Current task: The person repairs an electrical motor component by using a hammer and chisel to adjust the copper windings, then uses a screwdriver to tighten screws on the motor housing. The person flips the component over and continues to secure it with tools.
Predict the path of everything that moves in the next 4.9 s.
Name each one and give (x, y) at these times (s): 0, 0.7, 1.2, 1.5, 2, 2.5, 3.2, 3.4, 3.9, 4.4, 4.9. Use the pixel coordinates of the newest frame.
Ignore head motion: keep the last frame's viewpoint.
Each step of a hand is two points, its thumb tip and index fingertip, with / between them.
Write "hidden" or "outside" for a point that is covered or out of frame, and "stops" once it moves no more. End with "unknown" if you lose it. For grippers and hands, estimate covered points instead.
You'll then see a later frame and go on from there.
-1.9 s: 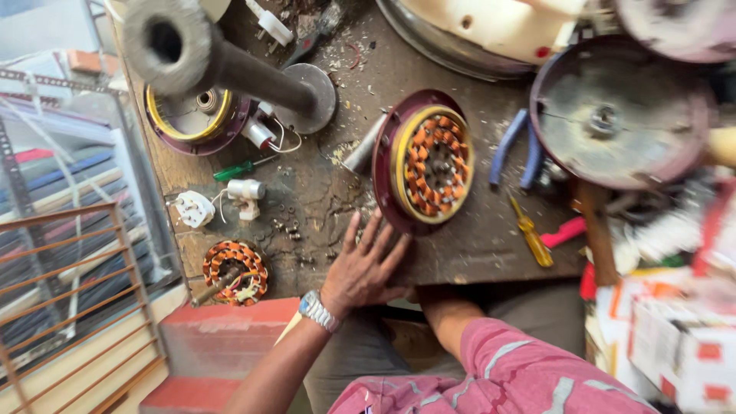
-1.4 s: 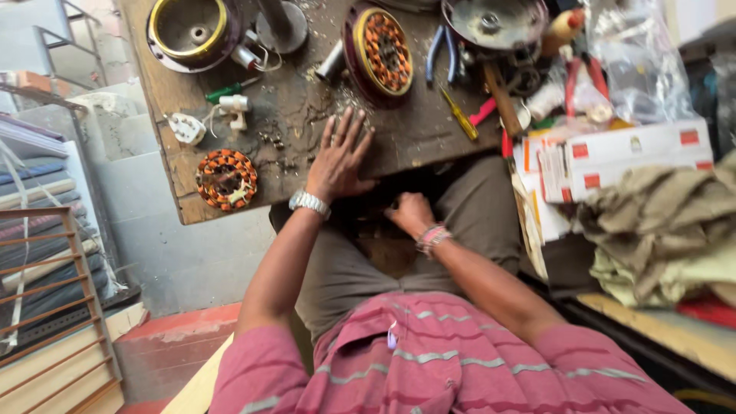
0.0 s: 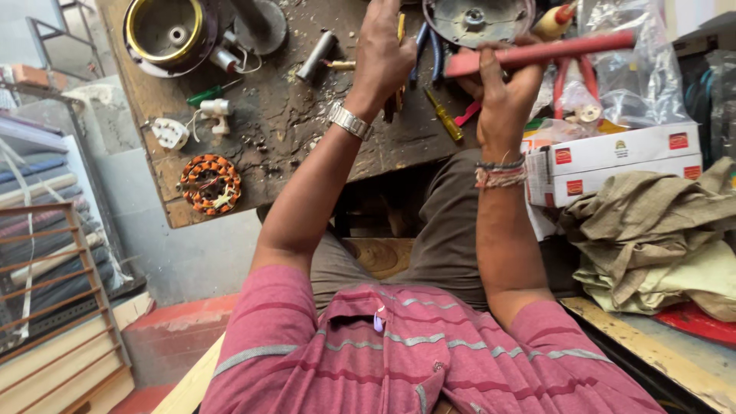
red chisel: (538, 53) (478, 72) (482, 77) (485, 81) (489, 77) (472, 79) (479, 74) (481, 80) (482, 68) (470, 72) (480, 81)
right hand: (485, 54)/(512, 43) (424, 69)/(446, 56) (428, 69)/(450, 57) (428, 68)/(448, 57) (433, 62)/(450, 52) (430, 63)/(442, 55) (426, 64)/(443, 54) (423, 64)/(439, 54) (430, 59)/(447, 46) (427, 64)/(442, 53) (434, 66)/(457, 57)

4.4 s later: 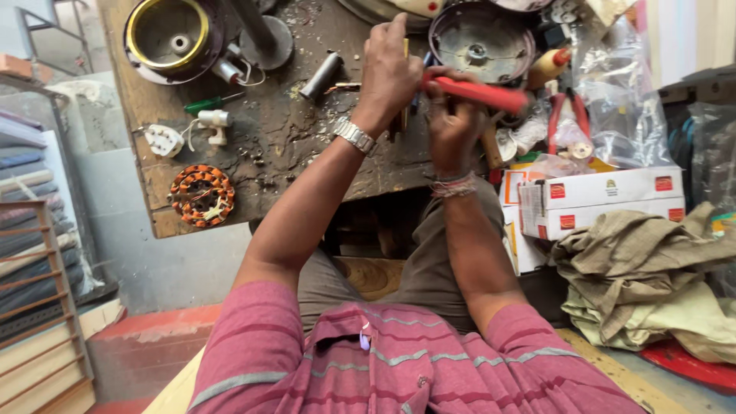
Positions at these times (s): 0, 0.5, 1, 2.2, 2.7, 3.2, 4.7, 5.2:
red chisel: (476, 93) (487, 103) (467, 82) (473, 85) (472, 74) (466, 69) (395, 170) (395, 170)
left hand: (413, 54)/(401, 5) (411, 49)/(399, 3) (409, 54)/(399, 7) (408, 46)/(397, 7) (410, 52)/(392, 7) (409, 51)/(392, 4) (409, 34)/(402, 24) (411, 42)/(406, 12)
right hand: (434, 82)/(450, 72) (442, 85)/(466, 78) (428, 81)/(442, 71) (431, 74)/(446, 64) (432, 74)/(443, 63) (427, 77)/(442, 64) (429, 91)/(433, 78) (409, 87)/(410, 77)

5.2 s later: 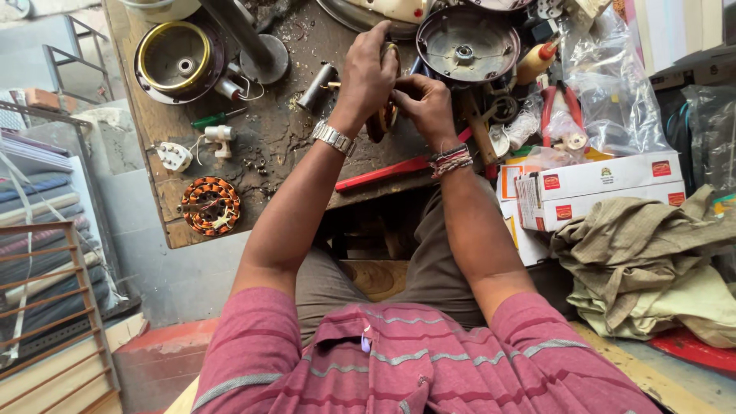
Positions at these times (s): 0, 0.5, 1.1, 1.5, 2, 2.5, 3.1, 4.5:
maroon motor housing with copper windings: (381, 92) (373, 89) (352, 103) (362, 103) (382, 98) (384, 96) (381, 95) (386, 89)
red chisel: (389, 171) (375, 176) (410, 163) (388, 94) (409, 78) (417, 75) (411, 81) (398, 147)
left hand: (390, 50)/(383, 22) (366, 52)/(363, 58) (342, 78)/(333, 64) (351, 76)/(344, 72) (386, 66)/(384, 68) (392, 66)/(389, 62) (386, 69)/(383, 58) (391, 62)/(391, 54)
right hand: (392, 92)/(392, 83) (383, 165)/(383, 149) (407, 165)/(404, 158) (395, 80)/(402, 66) (400, 76)/(409, 51) (401, 83)/(423, 51) (400, 91)/(410, 70) (404, 158)/(395, 144)

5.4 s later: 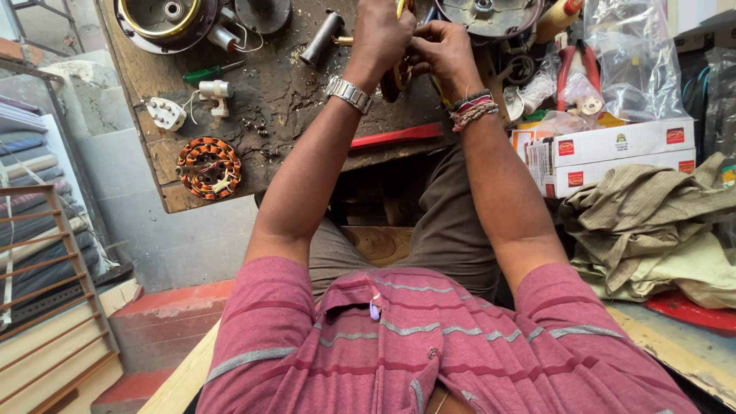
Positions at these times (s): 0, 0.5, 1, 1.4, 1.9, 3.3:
maroon motor housing with copper windings: (397, 52) (400, 53) (399, 52) (403, 50) (392, 49) (375, 51)
red chisel: (396, 137) (396, 137) (396, 137) (386, 143) (435, 144) (366, 21)
left hand: (406, 12)/(400, 11) (408, 15)/(400, 14) (406, 13)/(403, 19) (418, 21)/(409, 23) (388, 12)/(391, 25) (369, 5)/outside
right hand: (408, 38)/(408, 40) (416, 40)/(414, 44) (411, 124)/(415, 106) (391, 146)/(387, 132) (447, 151)/(446, 135) (497, 93)/(504, 59)

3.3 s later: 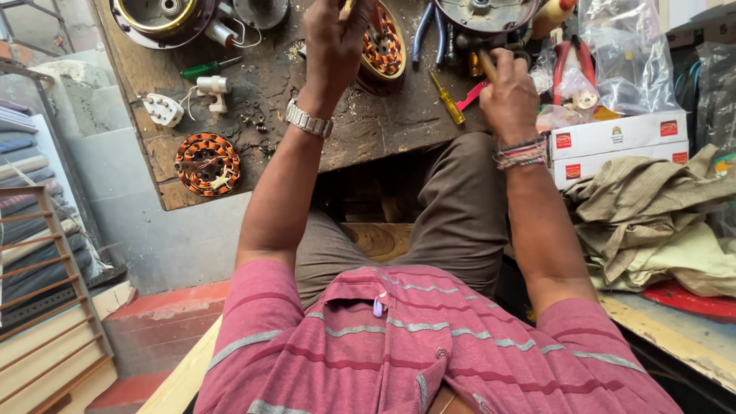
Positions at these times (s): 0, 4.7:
red chisel: (366, 12) (339, 3)

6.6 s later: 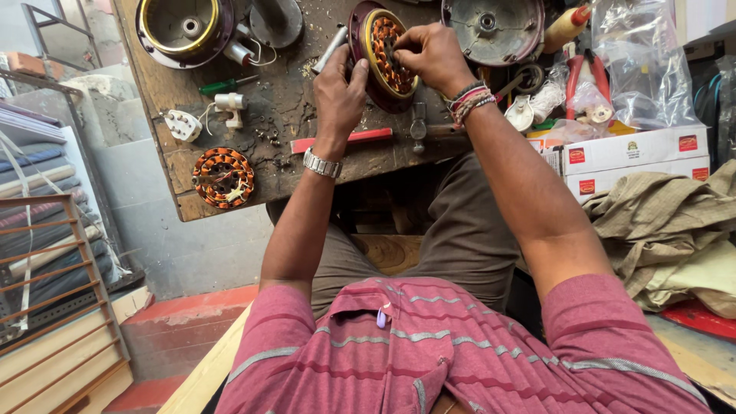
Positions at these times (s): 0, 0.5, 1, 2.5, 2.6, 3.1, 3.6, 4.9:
red chisel: (345, 139) (345, 139) (345, 139) (345, 139) (345, 139) (345, 139) (346, 139) (353, 26)
ball-peen hammer with wooden handle: (444, 130) (444, 130) (444, 130) (453, 39) (437, 39) (458, 49) (499, 112) (497, 115)
left hand: (362, 60)/(359, 48) (366, 60)/(357, 39) (369, 54)/(354, 34) (379, 91)/(350, 47) (378, 92)/(349, 49) (380, 86)/(351, 50) (351, 141)/(354, 128) (376, 29)/(343, 9)
right hand: (397, 50)/(396, 43) (398, 78)/(408, 31) (394, 78)/(419, 19) (447, 57)/(461, 30) (441, 49)/(455, 22) (459, 67)/(471, 39) (490, 128)/(502, 102) (483, 129)/(501, 102)

